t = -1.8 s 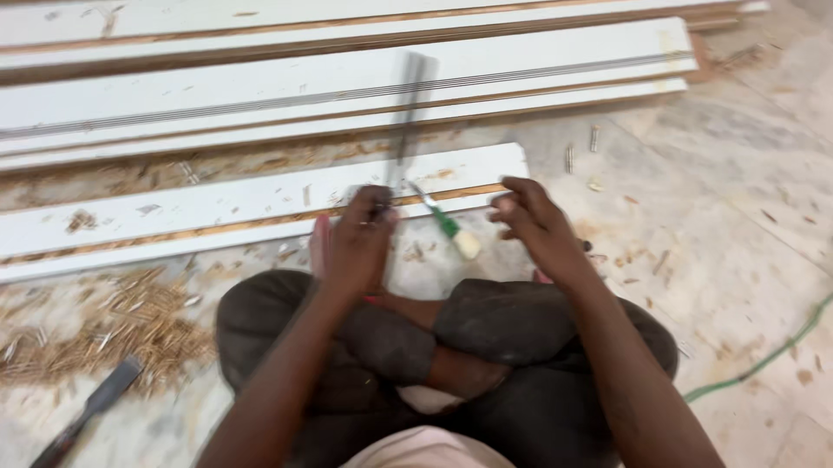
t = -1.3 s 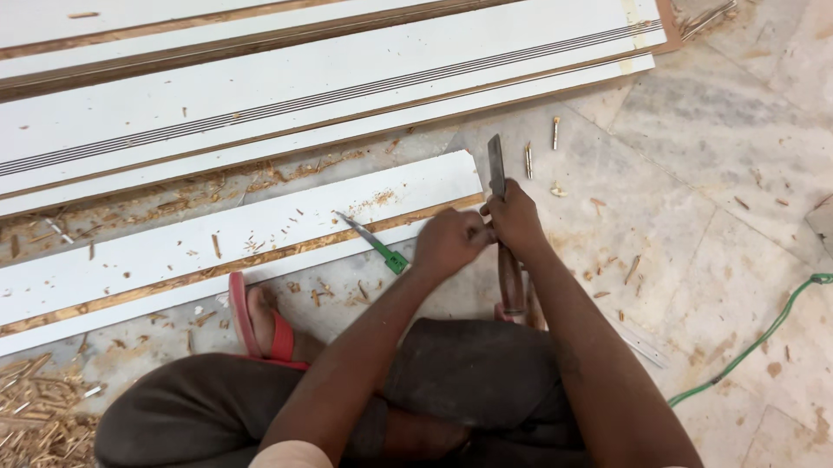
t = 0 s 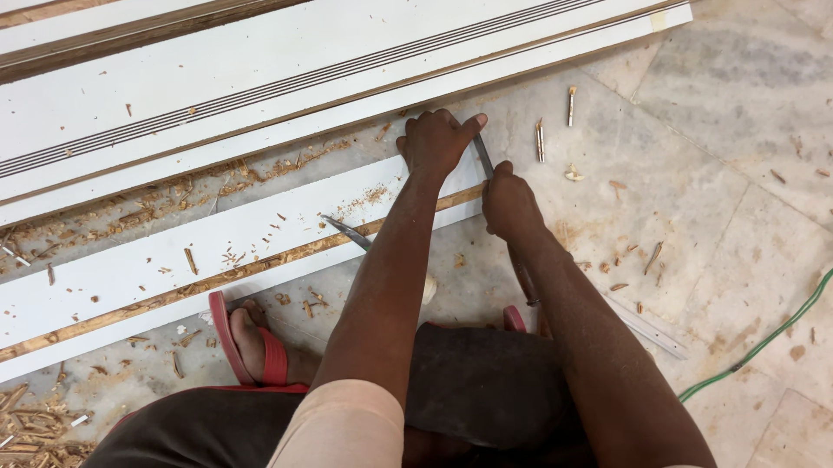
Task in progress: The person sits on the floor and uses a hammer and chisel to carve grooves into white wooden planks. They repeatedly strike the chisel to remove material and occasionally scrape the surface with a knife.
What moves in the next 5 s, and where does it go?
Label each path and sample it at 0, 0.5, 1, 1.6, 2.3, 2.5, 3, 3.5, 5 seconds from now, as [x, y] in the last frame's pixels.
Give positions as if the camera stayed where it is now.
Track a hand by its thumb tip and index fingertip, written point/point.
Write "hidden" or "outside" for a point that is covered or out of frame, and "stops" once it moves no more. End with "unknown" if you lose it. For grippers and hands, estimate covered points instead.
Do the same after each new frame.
wide chisel with wooden handle: [502, 208] [502, 207] [513, 211] [506, 216] [508, 210] [505, 210] [529, 211] [538, 242] [515, 233]
left hand: [487, 121]/[458, 140] [485, 120]/[460, 142] [485, 127]/[461, 147] [498, 141]/[462, 145] [496, 137]/[466, 145] [498, 139]/[467, 148] [476, 151]/[459, 136] [485, 200]/[456, 167] [480, 205]/[448, 175]
right hand: [488, 182]/[500, 188] [491, 179]/[502, 181] [501, 205]/[514, 211] [491, 209]/[506, 216] [497, 205]/[511, 207] [496, 208]/[510, 210] [516, 205]/[522, 218] [530, 242]/[541, 246] [509, 231]/[519, 230]

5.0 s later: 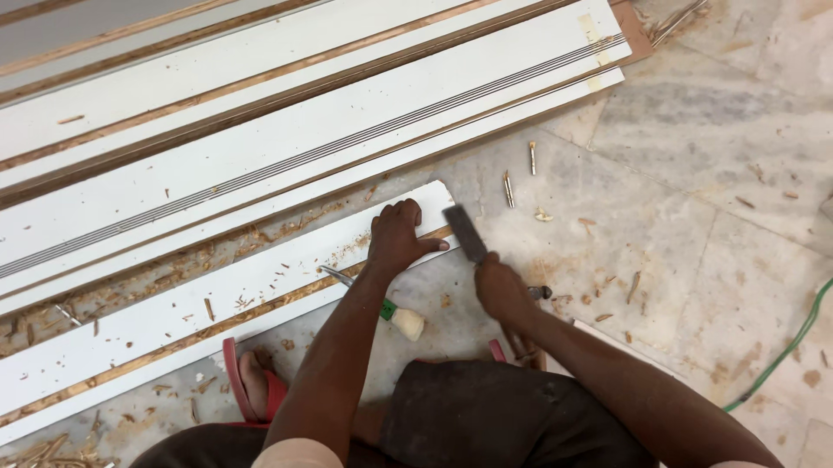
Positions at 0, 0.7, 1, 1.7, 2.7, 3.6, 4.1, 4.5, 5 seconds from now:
wide chisel with wooden handle: [488, 273] [466, 275] [461, 282] [444, 287] [453, 290] [499, 266] [496, 268] [494, 271] [490, 256]
left hand: [447, 248]/[417, 224] [441, 233]/[428, 214] [422, 239]/[411, 204] [414, 236]/[406, 202] [413, 249]/[406, 218] [452, 189]/[429, 191] [471, 191]/[437, 200] [471, 196]/[438, 196] [472, 183]/[442, 187]
right hand: [481, 271]/[492, 271] [457, 274]/[470, 248] [453, 293]/[469, 264] [433, 304]/[447, 273] [445, 299]/[458, 268] [498, 270]/[493, 278] [488, 265]/[489, 280] [480, 264]/[491, 282] [481, 258]/[493, 271]

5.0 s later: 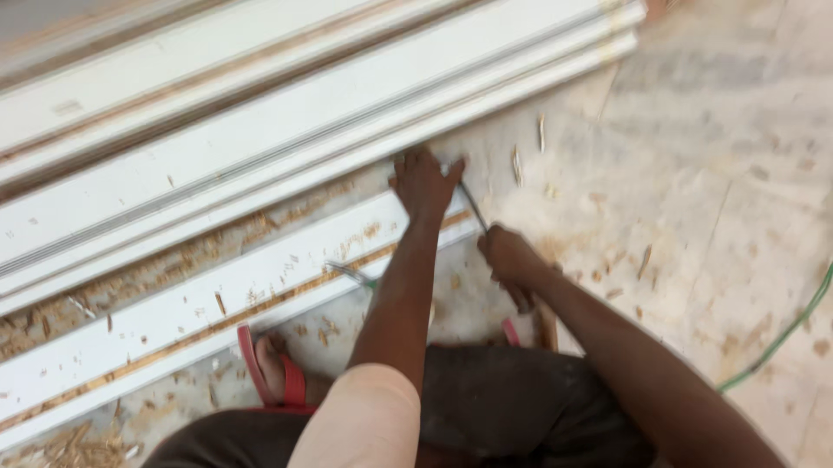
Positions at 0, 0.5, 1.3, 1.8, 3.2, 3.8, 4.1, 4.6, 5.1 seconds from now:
wide chisel with wooden handle: [489, 237] [518, 250] [509, 265] [511, 270] [511, 274] [511, 275] [505, 273] stops
left hand: [466, 160]/[436, 166] [459, 198]/[438, 176] [465, 225]/[425, 177] [460, 226]/[421, 178] [462, 227]/[423, 179] [462, 227]/[424, 179] [465, 229]/[421, 177] [473, 235]/[420, 179] [473, 229]/[418, 180]
right hand: [480, 239]/[493, 251] [509, 249]/[513, 247] [504, 274]/[511, 267] [502, 279]/[511, 269] [508, 278]/[513, 268] [508, 279]/[514, 269] [503, 281]/[508, 270] [499, 286]/[505, 276] [498, 282]/[508, 266]

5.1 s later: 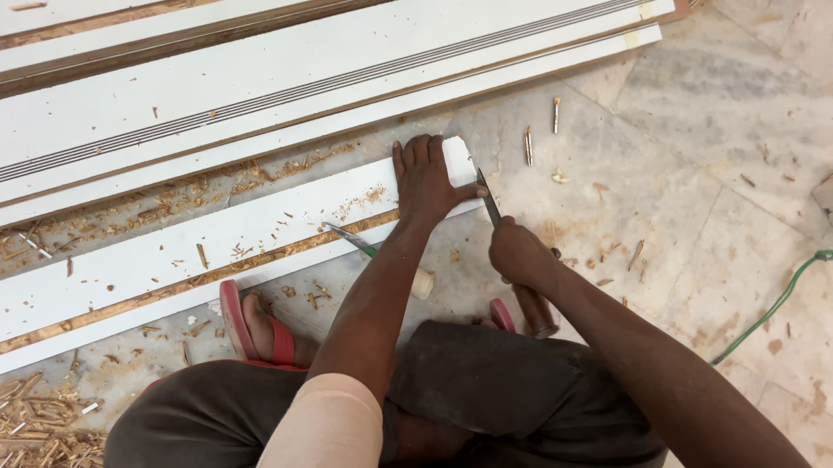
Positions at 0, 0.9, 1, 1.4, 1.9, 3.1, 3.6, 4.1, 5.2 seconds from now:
wide chisel with wooden handle: [506, 242] [514, 245] [515, 243] [514, 243] [512, 239] [509, 231] [508, 230] [506, 230] [499, 221]
left hand: [488, 196]/[437, 137] [485, 202]/[436, 137] [487, 202]/[434, 137] [489, 199]/[435, 138] [488, 196]/[435, 137] [486, 192]/[432, 139] [486, 189]/[433, 139] [485, 189]/[434, 137] [481, 173]/[433, 141]
right hand: [502, 254]/[512, 238] [513, 249]/[514, 239] [515, 248]/[516, 240] [511, 247]/[515, 239] [513, 243]/[513, 235] [505, 235]/[508, 227] [508, 236]/[510, 228] [497, 230]/[503, 226] [494, 223]/[499, 222]

